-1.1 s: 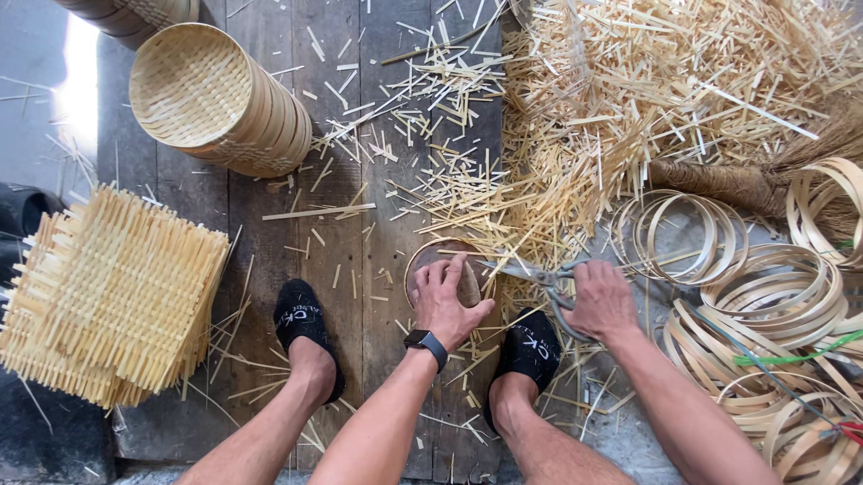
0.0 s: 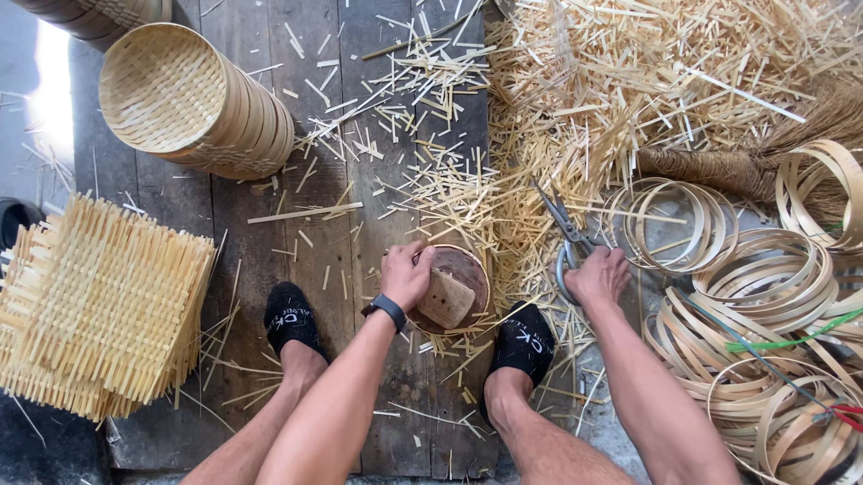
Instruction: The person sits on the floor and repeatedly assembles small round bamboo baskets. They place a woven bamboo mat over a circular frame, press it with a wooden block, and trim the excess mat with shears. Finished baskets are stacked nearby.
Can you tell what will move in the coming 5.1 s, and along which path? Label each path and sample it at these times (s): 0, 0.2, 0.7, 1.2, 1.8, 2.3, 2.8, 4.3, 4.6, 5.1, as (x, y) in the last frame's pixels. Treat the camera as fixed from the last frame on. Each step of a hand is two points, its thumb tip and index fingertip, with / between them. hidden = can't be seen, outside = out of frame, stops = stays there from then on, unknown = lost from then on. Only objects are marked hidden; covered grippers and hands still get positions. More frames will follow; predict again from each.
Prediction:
metal shears: (570, 238) (553, 241) stops
round wooden press block with handle: (449, 290) (452, 294) (457, 297) (453, 299) (437, 282) (458, 301) (467, 305) (486, 332) (484, 334) (442, 301)
small round bamboo basket: (449, 286) (452, 289) (457, 292) (453, 296) (437, 281) (450, 276) (443, 283) (110, 85) (122, 85) (121, 76)
left hand: (438, 250)/(420, 236) (440, 250)/(430, 247) (450, 251)/(446, 246) (415, 289)/(411, 288) (422, 310)/(431, 309) (438, 286)/(433, 268) (424, 273)/(426, 258) (149, 149)/(156, 140) (159, 150)/(163, 127) (397, 285)/(396, 272)
right hand: (557, 269)/(597, 253) (534, 279)/(560, 251) (485, 283)/(490, 280) (490, 296)/(491, 294) (469, 300)/(469, 305) (444, 304)/(477, 264) (469, 307)/(471, 270) (512, 322)/(492, 312) (510, 325)/(490, 307) (489, 272)/(463, 263)

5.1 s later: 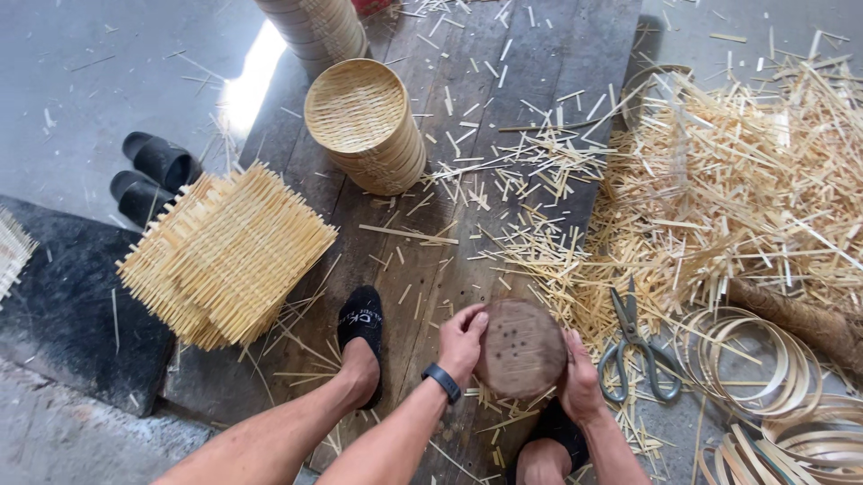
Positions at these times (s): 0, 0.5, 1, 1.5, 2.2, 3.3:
round wooden press block with handle: (519, 348) (512, 331) (513, 329) (505, 329) hidden hidden
square woven bamboo mat: (240, 252) (243, 245) (246, 247) (421, 227) (514, 321) (577, 316)
left hand: (485, 317)/(486, 308) (300, 277)/(248, 220) (267, 264)/(254, 235) (405, 304)/(419, 285) (473, 309)/(465, 297) (706, 359)/(726, 330)
right hand: (575, 335)/(550, 321) (556, 357)/(543, 364) (560, 360)/(546, 366) (595, 346)/(559, 340) (559, 339)/(563, 330) (766, 359)/(776, 351)

